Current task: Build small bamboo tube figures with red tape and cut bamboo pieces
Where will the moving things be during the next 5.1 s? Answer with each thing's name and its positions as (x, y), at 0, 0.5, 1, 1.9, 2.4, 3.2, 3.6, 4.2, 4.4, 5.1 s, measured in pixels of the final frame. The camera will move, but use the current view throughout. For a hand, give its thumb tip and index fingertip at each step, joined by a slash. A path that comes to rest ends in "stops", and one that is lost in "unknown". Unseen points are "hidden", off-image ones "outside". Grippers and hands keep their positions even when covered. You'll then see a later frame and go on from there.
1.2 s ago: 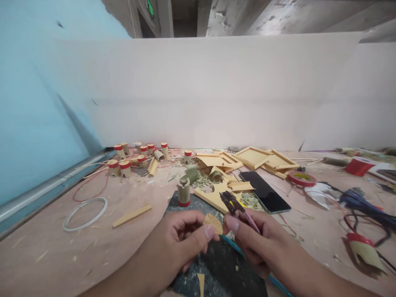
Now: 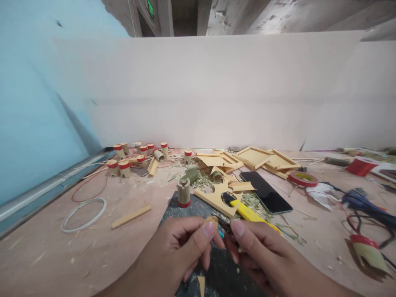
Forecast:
pink-handled thread snips: (228, 227) (228, 229) (227, 229) (228, 228) (225, 235) (239, 216) (238, 212) (238, 222) (238, 221) (225, 224)
thin tan bamboo disc piece: (212, 224) (212, 225) (212, 227) (212, 235) (211, 235) (215, 239) (209, 232) (217, 233) (218, 232) (207, 216)
left hand: (219, 218)/(220, 252) (219, 220)/(219, 262) (220, 221)/(222, 263) (221, 231)/(203, 273) (224, 229)/(208, 277) (224, 236)/(203, 274) (218, 225)/(199, 261) (213, 217)/(208, 242) (225, 236)/(214, 262) (212, 215)/(211, 241)
right hand: (228, 217)/(234, 263) (224, 220)/(231, 263) (225, 222)/(232, 266) (227, 221)/(233, 264) (225, 228)/(235, 274) (218, 220)/(241, 249) (231, 210)/(218, 225) (211, 240)/(234, 246) (211, 240)/(236, 246) (225, 216)/(226, 252)

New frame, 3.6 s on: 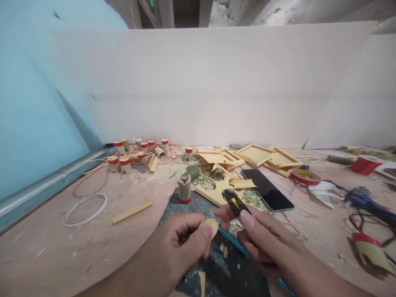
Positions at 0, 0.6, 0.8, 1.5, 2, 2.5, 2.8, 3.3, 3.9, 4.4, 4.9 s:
pink-handled thread snips: (239, 209) (239, 219) (239, 218) (227, 220) (224, 229) (224, 227) (224, 227) (223, 228) (223, 227) (223, 226) (238, 223)
thin tan bamboo disc piece: (210, 229) (218, 229) (219, 229) (208, 213) (210, 216) (210, 216) (210, 216) (213, 219) (216, 222) (216, 223) (220, 234)
left hand: (219, 222)/(200, 257) (214, 214)/(208, 239) (226, 233)/(215, 258) (213, 211)/(212, 238) (213, 215)/(211, 245) (214, 213)/(211, 245) (216, 214)/(213, 248) (221, 218)/(213, 249) (223, 220)/(219, 257) (226, 222)/(215, 259) (228, 228)/(214, 266)
right hand: (233, 207)/(219, 221) (212, 237)/(235, 243) (213, 237)/(237, 242) (227, 213)/(227, 249) (223, 225)/(228, 258) (223, 225)/(225, 257) (222, 225)/(229, 257) (223, 225)/(226, 257) (223, 228)/(228, 261) (221, 230)/(228, 260) (216, 239)/(227, 247)

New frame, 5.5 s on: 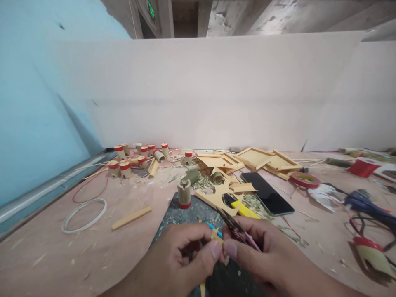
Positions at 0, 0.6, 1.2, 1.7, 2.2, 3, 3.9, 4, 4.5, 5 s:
pink-handled thread snips: (237, 229) (227, 229) (225, 232) stops
thin tan bamboo disc piece: (218, 239) (210, 223) stops
left hand: (222, 241)/(215, 267) (214, 220)/(214, 251) (216, 221)/(217, 251) (214, 221)/(215, 253) (214, 219)/(213, 252) (214, 222)/(210, 254) (214, 222)/(210, 254) (215, 222)/(210, 255) (219, 223)/(210, 253) (220, 222)/(209, 254)
right hand: (214, 240)/(229, 253) (226, 223)/(233, 261) (222, 225)/(232, 264) (223, 227)/(231, 266) (223, 225)/(230, 266) (222, 228)/(235, 268) (223, 229)/(230, 269) (223, 230)/(229, 270) (221, 230)/(234, 267) (223, 229)/(229, 269)

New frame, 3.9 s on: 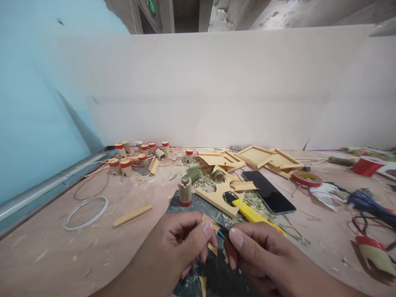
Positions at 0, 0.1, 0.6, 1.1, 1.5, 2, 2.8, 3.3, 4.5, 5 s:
pink-handled thread snips: (226, 232) (226, 231) (224, 232) (225, 231) (224, 233) (224, 232) (225, 232) (225, 233) (225, 238) (226, 241)
thin tan bamboo disc piece: (210, 223) (211, 223) (211, 224) (210, 223) (210, 223) (212, 224) (215, 227) (215, 228) (218, 238) (216, 247)
left hand: (216, 220)/(211, 252) (216, 220)/(211, 252) (220, 221)/(211, 251) (222, 220)/(211, 251) (222, 220)/(211, 250) (223, 220)/(213, 252) (224, 225)/(219, 258) (224, 226)/(218, 260) (230, 236)/(217, 273) (229, 254)/(215, 286)
right hand: (225, 227)/(231, 267) (225, 227)/(231, 268) (223, 228)/(236, 264) (225, 227)/(231, 266) (221, 228)/(231, 264) (222, 227)/(236, 264) (222, 228)/(231, 265) (222, 230)/(231, 268) (223, 234)/(235, 272) (221, 241)/(237, 281)

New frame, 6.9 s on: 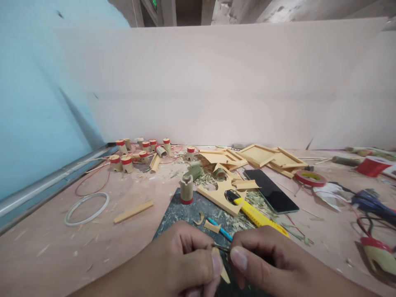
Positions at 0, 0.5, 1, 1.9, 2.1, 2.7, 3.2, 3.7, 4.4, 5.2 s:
pink-handled thread snips: (227, 251) (227, 255) (241, 207) (248, 216) (246, 216) (247, 216) (246, 219) (245, 221) (236, 218) (232, 222)
thin tan bamboo disc piece: (216, 253) (215, 255) (207, 235) (196, 258) (196, 258) (196, 258) (196, 258) hidden hidden hidden
small tan bamboo sliver: (224, 274) (224, 274) (224, 274) (218, 256) (218, 253) (223, 238) (229, 223) (227, 233) (218, 216) (217, 216)
left hand: (237, 267)/(207, 295) (233, 266)/(206, 294) (211, 242)/(194, 260) (209, 250)/(214, 247) (203, 247)/(210, 252) (209, 241)/(211, 240) (232, 224)/(218, 216) (238, 227)/(222, 234) (226, 215)/(219, 239) (227, 214)/(222, 242)
right hand: (224, 259)/(240, 289) (219, 255)/(244, 283) (230, 206)/(245, 235) (227, 214)/(239, 233) (226, 215)/(242, 235) (225, 214)/(239, 232) (221, 230)/(234, 235) (215, 242)/(236, 244) (234, 208)/(229, 245) (231, 214)/(230, 252)

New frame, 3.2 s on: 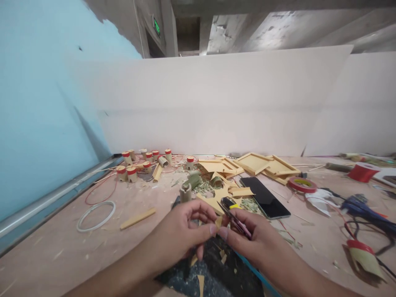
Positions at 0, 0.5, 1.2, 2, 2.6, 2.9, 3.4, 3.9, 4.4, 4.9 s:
pink-handled thread snips: (236, 222) (235, 223) (227, 220) (223, 224) (224, 225) (224, 223) (225, 223) (224, 225) (224, 234) (236, 230)
small tan bamboo sliver: (218, 223) (216, 231) (209, 217) (208, 217) (209, 217) (210, 217) (211, 218) (211, 220) (213, 230) (216, 227)
left hand: (224, 226)/(214, 221) (227, 227)/(217, 236) (218, 218)/(213, 240) (219, 217)/(216, 243) (218, 216)/(218, 242) (221, 218)/(220, 245) (224, 219)/(222, 244) (225, 220)/(222, 246) (231, 233)/(216, 256) (222, 234)/(216, 255)
right hand: (215, 232)/(227, 237) (209, 241)/(228, 244) (224, 211)/(223, 246) (220, 216)/(223, 251) (221, 217)/(225, 251) (222, 219)/(224, 253) (224, 217)/(222, 252) (222, 219)/(223, 255) (215, 234)/(229, 251) (208, 242)/(228, 250)

